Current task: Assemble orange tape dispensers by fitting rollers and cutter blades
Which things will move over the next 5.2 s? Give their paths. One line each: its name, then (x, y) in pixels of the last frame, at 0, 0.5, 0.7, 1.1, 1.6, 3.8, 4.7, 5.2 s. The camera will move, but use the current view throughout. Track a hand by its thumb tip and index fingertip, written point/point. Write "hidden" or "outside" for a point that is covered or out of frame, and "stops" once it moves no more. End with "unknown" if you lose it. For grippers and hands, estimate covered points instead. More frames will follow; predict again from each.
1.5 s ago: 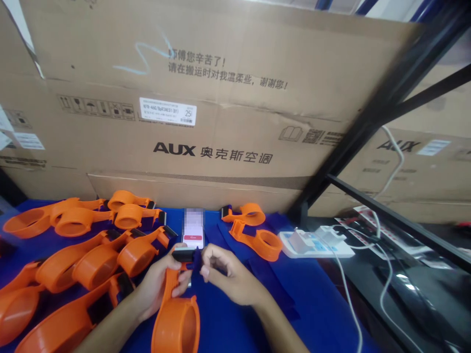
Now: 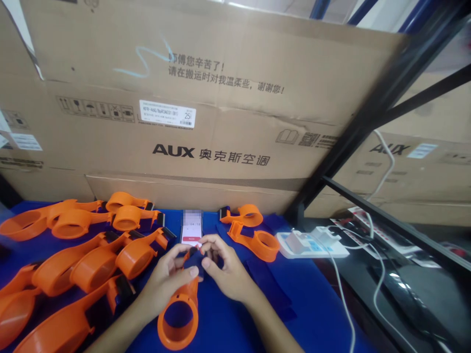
orange tape dispenser: (181, 302) (179, 286) (180, 287) (180, 290) (194, 275) (184, 252) (190, 282) (39, 226)
dark blue film strip: hidden (215, 244) (214, 244) (216, 241) (210, 243) (200, 254) (196, 263) (67, 216)
left hand: (199, 267)/(198, 248) (176, 240)/(193, 250) (178, 242)/(193, 251) (180, 246)/(197, 254) (182, 248)/(180, 243) (184, 262)/(173, 229) (197, 308)/(182, 243) (41, 228)/(44, 208)
right hand: (204, 253)/(201, 241) (220, 248)/(219, 235) (210, 251)/(219, 232) (226, 250)/(223, 230) (215, 247)/(205, 228) (203, 269)/(202, 238) (220, 246)/(226, 262) (224, 243)/(221, 255)

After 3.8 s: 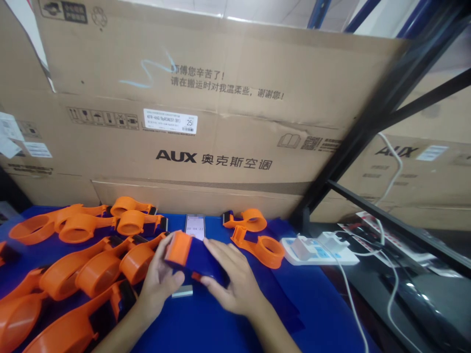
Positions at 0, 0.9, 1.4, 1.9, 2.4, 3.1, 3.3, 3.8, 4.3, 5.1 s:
orange tape dispenser: (185, 257) (192, 288) (47, 230) (72, 243) (56, 251) stops
orange tape dispenser: (263, 249) (263, 249) (263, 249) (263, 249) (247, 245) (233, 235) (213, 254) (184, 269) (187, 268) (182, 275)
dark blue film strip: (202, 260) (197, 268) (74, 221) (92, 235) (82, 238) stops
black roller: hidden hidden hidden hidden (245, 295) (245, 295) (245, 295) (245, 295) (247, 293) (200, 295)
orange tape dispenser: (72, 326) (72, 326) (72, 326) (72, 326) (70, 344) (61, 317) (65, 318) stops
left hand: (186, 268)/(176, 234) (198, 315)/(184, 248) (49, 233)/(52, 213) (68, 248)/(75, 229) outside/(119, 313) (77, 320)/(104, 301) (161, 315)/(166, 262) (186, 252)/(191, 245) (183, 252)/(188, 247) unknown
right hand: (205, 275)/(204, 243) (222, 252)/(228, 268) (226, 248)/(223, 261) (236, 235)/(235, 230) (254, 245)/(247, 232) (247, 238)/(237, 222) (220, 249)/(216, 236) (236, 241)/(233, 232) (246, 284)/(240, 265) (191, 296)/(192, 284)

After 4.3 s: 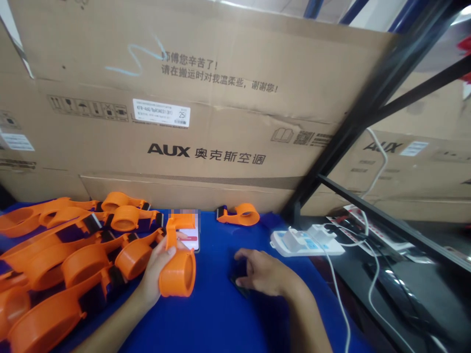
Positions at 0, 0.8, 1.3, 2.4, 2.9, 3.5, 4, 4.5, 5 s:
orange tape dispenser: (178, 261) (173, 268) (170, 272) (165, 292) (167, 294) (179, 302) (187, 297) (187, 297) (181, 292)
silver cutter blade: (174, 286) (174, 286) (174, 286) hidden (213, 242) (213, 241) (205, 236) (199, 241) (189, 236)
black roller: (239, 283) (193, 287) (208, 262) hidden (207, 257) stops
right hand: (238, 275)/(233, 257) (184, 289)/(185, 277) (206, 263)/(207, 260) (189, 282)/(187, 276) (213, 243)/(211, 248) (212, 243)/(208, 245) (216, 237)/(213, 221) (214, 239)/(208, 230) (210, 254)/(204, 249)

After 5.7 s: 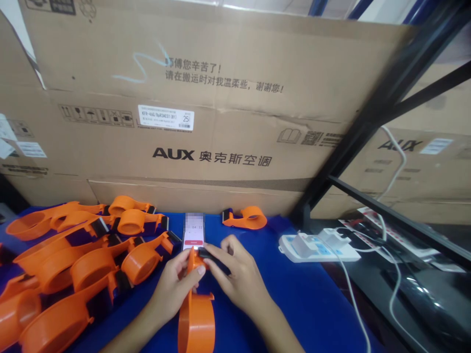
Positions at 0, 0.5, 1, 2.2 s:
black roller: (208, 256) (200, 254) (199, 254) (198, 259)
right hand: (210, 258)/(204, 243) (212, 261)/(200, 249) (211, 260)/(201, 252) (208, 250)/(207, 254)

